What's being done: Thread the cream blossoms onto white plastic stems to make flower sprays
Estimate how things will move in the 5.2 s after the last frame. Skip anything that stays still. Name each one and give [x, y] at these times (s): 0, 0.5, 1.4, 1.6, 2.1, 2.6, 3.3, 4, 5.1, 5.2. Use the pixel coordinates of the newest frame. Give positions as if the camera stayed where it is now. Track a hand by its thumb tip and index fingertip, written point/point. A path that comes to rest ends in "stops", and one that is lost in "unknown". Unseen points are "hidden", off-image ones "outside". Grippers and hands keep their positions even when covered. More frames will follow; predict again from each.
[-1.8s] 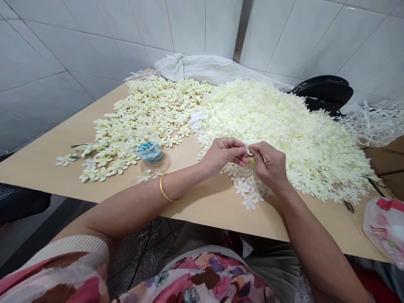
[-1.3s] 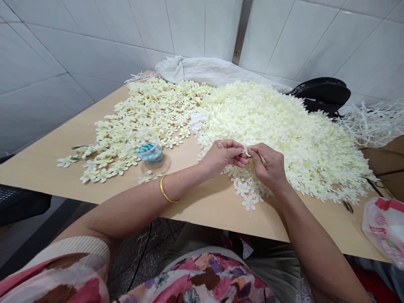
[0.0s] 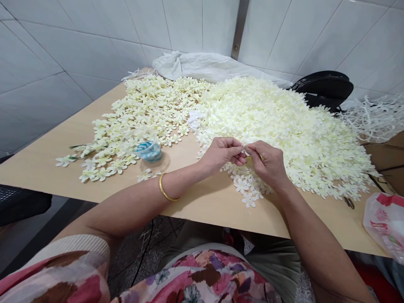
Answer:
cream blossom: [245, 151] [244, 147] [244, 145] [243, 146] [250, 145] [288, 127] [243, 146] [245, 148] [250, 144] [249, 144]
right hand: [249, 150]/[243, 153] [249, 149]/[245, 152] [250, 148]/[244, 143] [249, 150]/[242, 147] [257, 143]/[253, 146] [288, 132]/[284, 130] [250, 150]/[243, 145] [250, 150]/[242, 150] [261, 145]/[259, 147] [259, 146]/[258, 148]

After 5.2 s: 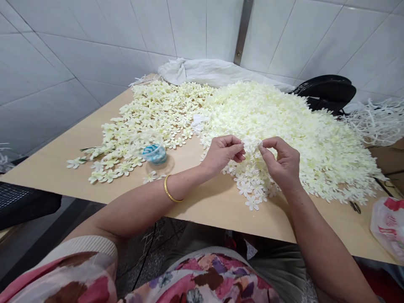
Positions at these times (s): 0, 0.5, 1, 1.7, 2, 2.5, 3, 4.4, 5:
cream blossom: [252, 147] [254, 153] [252, 150] [251, 150] [249, 148] [248, 151] stops
left hand: [247, 146]/[243, 149] [252, 150]/[251, 151] [252, 150]/[248, 150] [253, 155]/[250, 157] [248, 148]/[243, 151] [249, 152]/[250, 156] [248, 155]/[251, 160] [247, 154]/[246, 159] [247, 150]/[245, 153]
right hand: [262, 149]/[261, 151] [259, 154]/[259, 156] [255, 153]/[255, 155] [256, 151]/[253, 154] [258, 150]/[253, 149] [254, 153]/[246, 153] [255, 155]/[247, 157] stops

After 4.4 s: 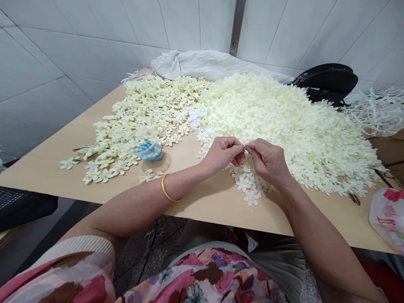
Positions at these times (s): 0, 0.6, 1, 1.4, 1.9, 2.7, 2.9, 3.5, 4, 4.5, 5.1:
left hand: [244, 149]/[244, 155] [244, 144]/[243, 149] [243, 148]/[243, 149] [242, 147]/[243, 148] [245, 141]/[244, 152] [245, 147]/[245, 148] [245, 145]/[246, 148] [245, 148]/[246, 153] [247, 142]/[243, 148] [245, 140]/[239, 146] [245, 143]/[242, 148]
right hand: [249, 150]/[243, 153] [250, 148]/[244, 152] [249, 151]/[242, 154] [250, 146]/[245, 151] [251, 149]/[244, 151] [253, 146]/[249, 147] [251, 148]/[243, 147] [251, 147]/[244, 149] [251, 152]/[241, 152] [248, 145]/[248, 143] [251, 147]/[244, 146]

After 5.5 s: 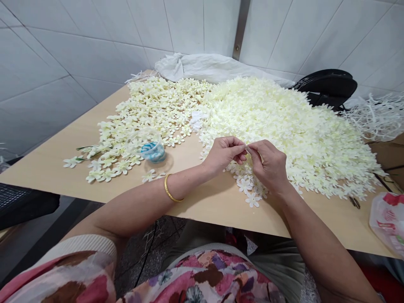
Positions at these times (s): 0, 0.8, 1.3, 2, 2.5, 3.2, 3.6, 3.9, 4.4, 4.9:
cream blossom: [246, 149] [247, 150] [246, 150] [259, 137] [266, 136] [258, 149] hidden hidden hidden hidden
left hand: [246, 146]/[245, 149] [248, 148]/[248, 153] [245, 150]/[246, 150] [249, 140]/[245, 140] [278, 127]/[268, 142] [265, 147]/[252, 153] [253, 157]/[243, 168] [236, 182]/[230, 189] [239, 181]/[231, 168] [233, 170]/[233, 159]
right hand: [253, 149]/[246, 151] [252, 151]/[245, 155] [251, 150]/[244, 154] [273, 135]/[272, 137] [273, 143]/[263, 138] [261, 144]/[261, 150] [261, 146]/[260, 144] [261, 146]/[261, 143] [240, 161]/[240, 153] [239, 163]/[238, 156]

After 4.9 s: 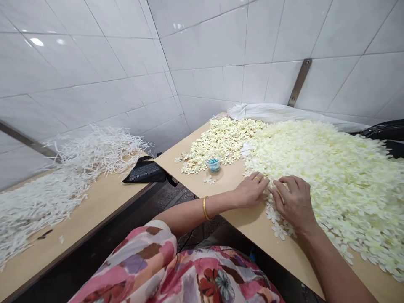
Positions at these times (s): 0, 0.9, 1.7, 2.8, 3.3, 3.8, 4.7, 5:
left hand: [267, 195]/[269, 186] [246, 116]/[245, 115] [243, 123]/[246, 120] [243, 132]/[243, 131] unknown
right hand: [272, 190]/[272, 184] [242, 194]/[239, 191] [246, 190]/[242, 192] [244, 196]/[241, 193] [245, 189]/[243, 192] stops

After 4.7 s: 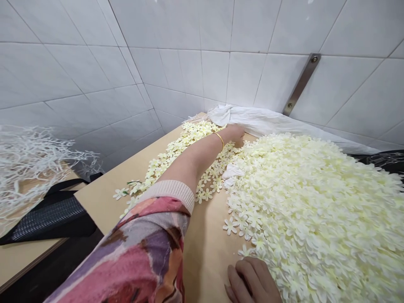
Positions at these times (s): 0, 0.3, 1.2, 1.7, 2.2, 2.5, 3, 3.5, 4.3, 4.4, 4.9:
small bunch of cream blossoms: hidden [237, 131] [248, 136] [241, 128] [237, 131] stops
left hand: [238, 144]/[242, 141] [226, 137]/[232, 137] [241, 144]/[248, 140] [231, 139]/[234, 139] [227, 146]/[235, 141] [227, 140]/[231, 144] [210, 153]/[219, 155] [255, 224]/[267, 217] [289, 283]/[283, 284] [289, 275]/[283, 279] [295, 282]/[284, 280]
right hand: [233, 277]/[229, 273] [234, 280]/[230, 271] [235, 277]/[231, 270] [233, 278]/[230, 271] [233, 278]/[230, 270] [232, 278]/[229, 270] [237, 286]/[228, 281] [269, 285]/[291, 276] [302, 273]/[292, 274] [305, 273]/[295, 276] [294, 271]/[292, 271]

